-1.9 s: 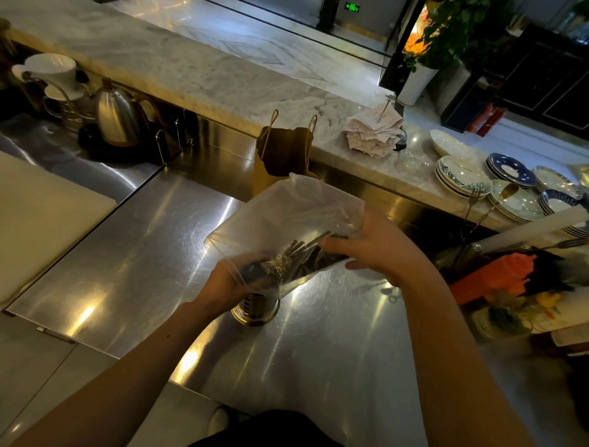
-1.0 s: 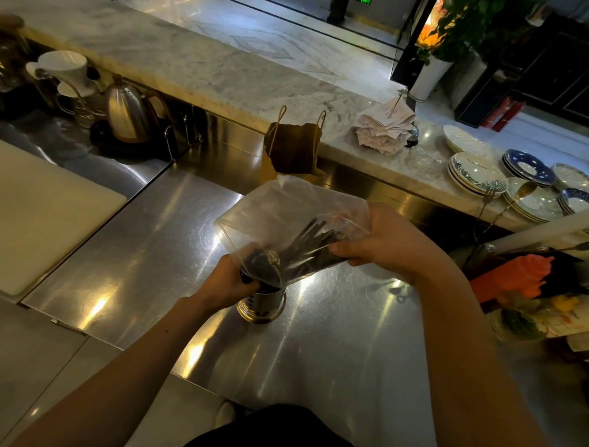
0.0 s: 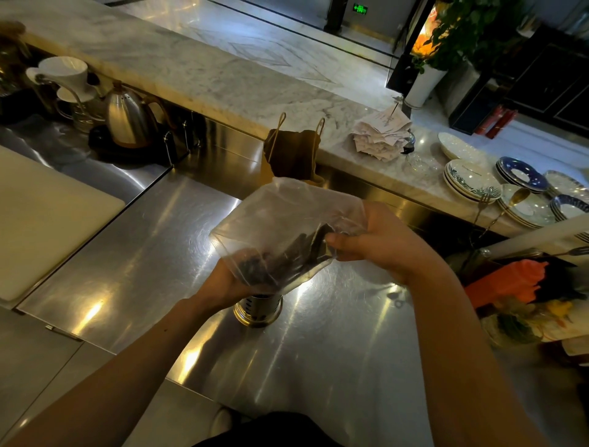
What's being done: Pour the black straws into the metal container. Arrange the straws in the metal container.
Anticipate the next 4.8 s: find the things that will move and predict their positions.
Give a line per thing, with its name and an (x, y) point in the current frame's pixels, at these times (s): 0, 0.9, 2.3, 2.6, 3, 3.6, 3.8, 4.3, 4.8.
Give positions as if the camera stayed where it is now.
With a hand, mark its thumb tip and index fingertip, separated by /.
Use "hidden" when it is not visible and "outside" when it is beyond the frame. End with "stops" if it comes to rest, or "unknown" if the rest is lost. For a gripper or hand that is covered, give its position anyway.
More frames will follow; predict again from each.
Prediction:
clear plastic bag: (286, 231) (282, 235) (288, 235) (312, 212) (333, 215) (394, 223) (403, 246) (375, 285) (371, 302)
bunch of black straws: (285, 262) (275, 268) (263, 274) stops
left hand: (275, 288)/(270, 254) (276, 285)/(269, 260) (281, 286)/(278, 268) (276, 282)/(274, 257) (281, 283)/(272, 250) (284, 284)/(277, 256) (284, 287)/(267, 247) (278, 298)/(234, 259) (291, 302)/(266, 276)
right hand: (329, 239)/(322, 215) (320, 227)/(315, 214) (329, 224)/(321, 208) (358, 220)/(350, 203) (381, 228)/(371, 212) (401, 262)/(398, 255) (401, 279)/(390, 272) (380, 306)/(368, 305) (372, 329)/(395, 344)

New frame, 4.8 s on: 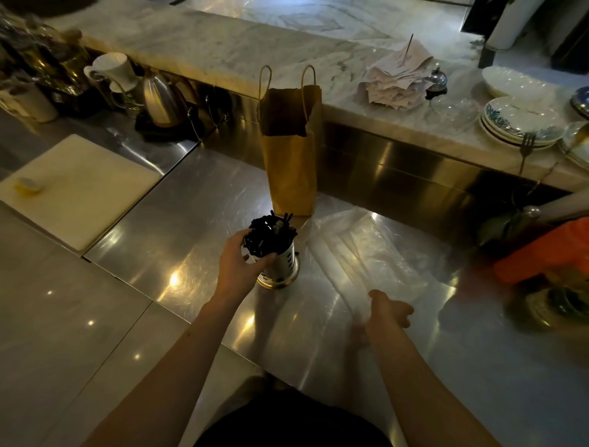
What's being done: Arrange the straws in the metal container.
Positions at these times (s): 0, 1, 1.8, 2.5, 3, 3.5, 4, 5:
clear plastic bag: (366, 262) (340, 242) stops
bunch of black straws: (270, 236) (278, 237) (276, 233) (273, 232) (277, 233) (274, 236) (275, 235) (297, 189)
left hand: (274, 255)/(253, 232) (251, 234)/(255, 223) (251, 222)/(256, 208) (265, 225)/(272, 208) (265, 216)/(272, 213) (261, 218)/(270, 215) (265, 216)/(274, 214) (265, 170)/(276, 169)
right hand: (371, 291)/(401, 309) (275, 232)/(280, 225) (276, 211)/(278, 210) (257, 208)/(257, 203) (263, 210)/(264, 200) (256, 207)/(259, 198) (258, 202)/(257, 197) (334, 193)/(336, 189)

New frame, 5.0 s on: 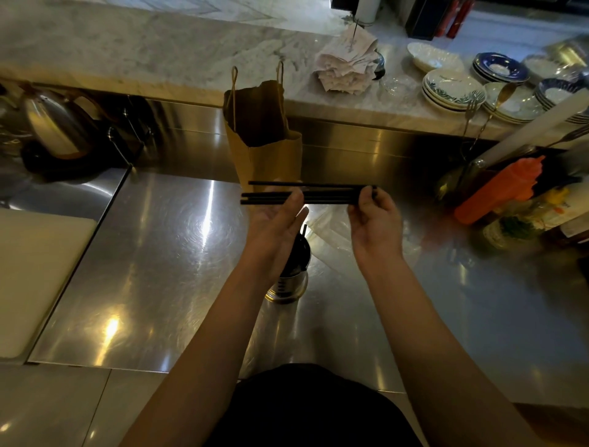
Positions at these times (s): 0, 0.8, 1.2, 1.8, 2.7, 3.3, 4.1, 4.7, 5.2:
bunch of black straws: (304, 196) (275, 241) (291, 249) (286, 245) (277, 251) (283, 255) (282, 257) (284, 252) (288, 245)
left hand: (301, 189)/(294, 182) (260, 201)/(275, 194) (285, 225)/(282, 211) (298, 248)/(270, 213) (268, 246)/(264, 241) (269, 251)/(271, 240) (273, 223)/(285, 219) (287, 210)/(294, 200) (295, 190)/(294, 170)
right hand: (359, 192)/(363, 188) (321, 233)/(318, 224) (314, 235)/(313, 227) (304, 230)/(297, 223) (274, 238)/(268, 226) (288, 241)/(281, 231) (270, 238)/(267, 231) (277, 224)/(272, 218) (286, 204)/(281, 191)

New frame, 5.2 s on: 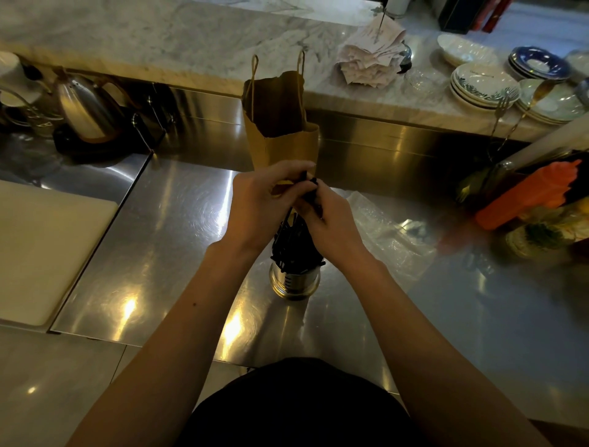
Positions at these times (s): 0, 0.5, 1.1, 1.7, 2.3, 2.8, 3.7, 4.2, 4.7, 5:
bunch of black straws: (297, 238) (301, 234) (331, 194) (300, 203) (296, 189) (272, 191) (300, 241) (303, 242) (304, 239) (308, 235)
left hand: (307, 182)/(307, 162) (323, 176)/(318, 144) (296, 205)/(299, 194) (264, 185)/(278, 179) (266, 162)/(275, 150) (255, 161)/(258, 140) (284, 203)/(288, 190) (299, 219)/(295, 203) (317, 237)/(300, 199) (318, 231)/(315, 207)
right hand: (297, 196)/(293, 183) (311, 184)/(303, 180) (369, 176)/(363, 175) (332, 199)/(328, 200) (348, 183)/(327, 184) (307, 209)/(300, 208) (324, 223)/(325, 208) (312, 239)/(312, 227) (314, 222)/(312, 217) (312, 200)/(315, 197)

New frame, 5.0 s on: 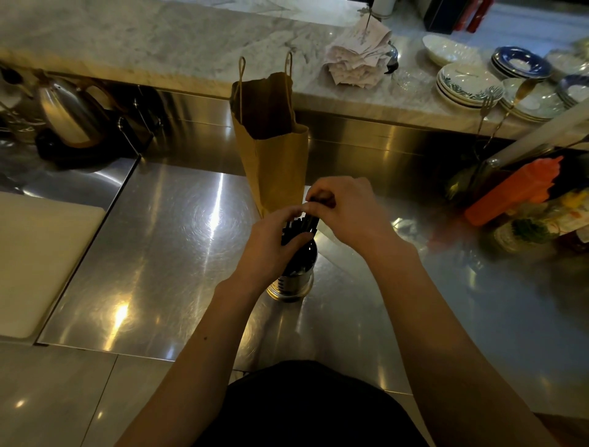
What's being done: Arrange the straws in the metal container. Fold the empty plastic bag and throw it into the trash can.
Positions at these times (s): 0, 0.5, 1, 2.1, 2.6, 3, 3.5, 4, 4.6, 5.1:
clear plastic bag: (401, 230) (401, 230) (401, 230) (401, 230) (401, 230) (401, 230) (401, 230) (401, 230) (456, 228) (587, 277)
bunch of black straws: (300, 238) (325, 201) (302, 190) (296, 240) (294, 245) (298, 249) (280, 245) stops
left hand: (310, 233)/(306, 209) (296, 209)/(305, 211) (247, 177)/(262, 183) (294, 215)/(298, 209) (297, 245)/(299, 231) (292, 232)/(296, 222) (348, 202)/(348, 185) (384, 235)/(352, 232) (360, 261)/(356, 257) (368, 265)/(371, 264)
right hand: (303, 202)/(306, 199) (363, 158)/(361, 150) (356, 187)/(355, 185) (312, 200)/(303, 194) (292, 239)/(288, 235) (302, 219)/(295, 216) (376, 211)/(380, 196) (392, 228)/(395, 211) (387, 239)/(385, 239) (432, 249)/(429, 248)

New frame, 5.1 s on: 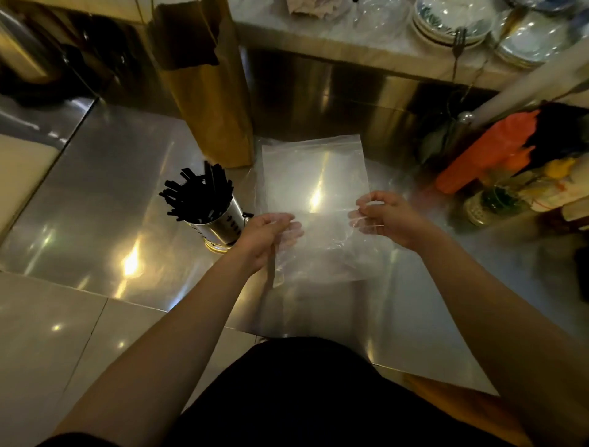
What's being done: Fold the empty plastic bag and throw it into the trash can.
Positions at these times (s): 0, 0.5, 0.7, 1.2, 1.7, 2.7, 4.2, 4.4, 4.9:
clear plastic bag: (318, 210) (326, 222) (343, 227) (384, 268) (414, 292) (446, 297) (392, 243) (387, 249) (401, 271)
left hand: (290, 221)/(295, 220) (271, 223)/(287, 208) (280, 217)/(297, 210) (288, 210)/(310, 213) (391, 225)/(367, 218) (357, 216)/(337, 234) (334, 223)/(334, 209) (331, 223)/(335, 209) (344, 237)/(353, 209)
right hand: (362, 209)/(358, 208) (383, 225)/(379, 215) (405, 226)/(401, 213) (454, 217)/(440, 219) (435, 209)/(432, 229) (459, 156)/(454, 160) (399, 243)/(395, 225) (415, 225)/(398, 203) (425, 228)/(408, 201)

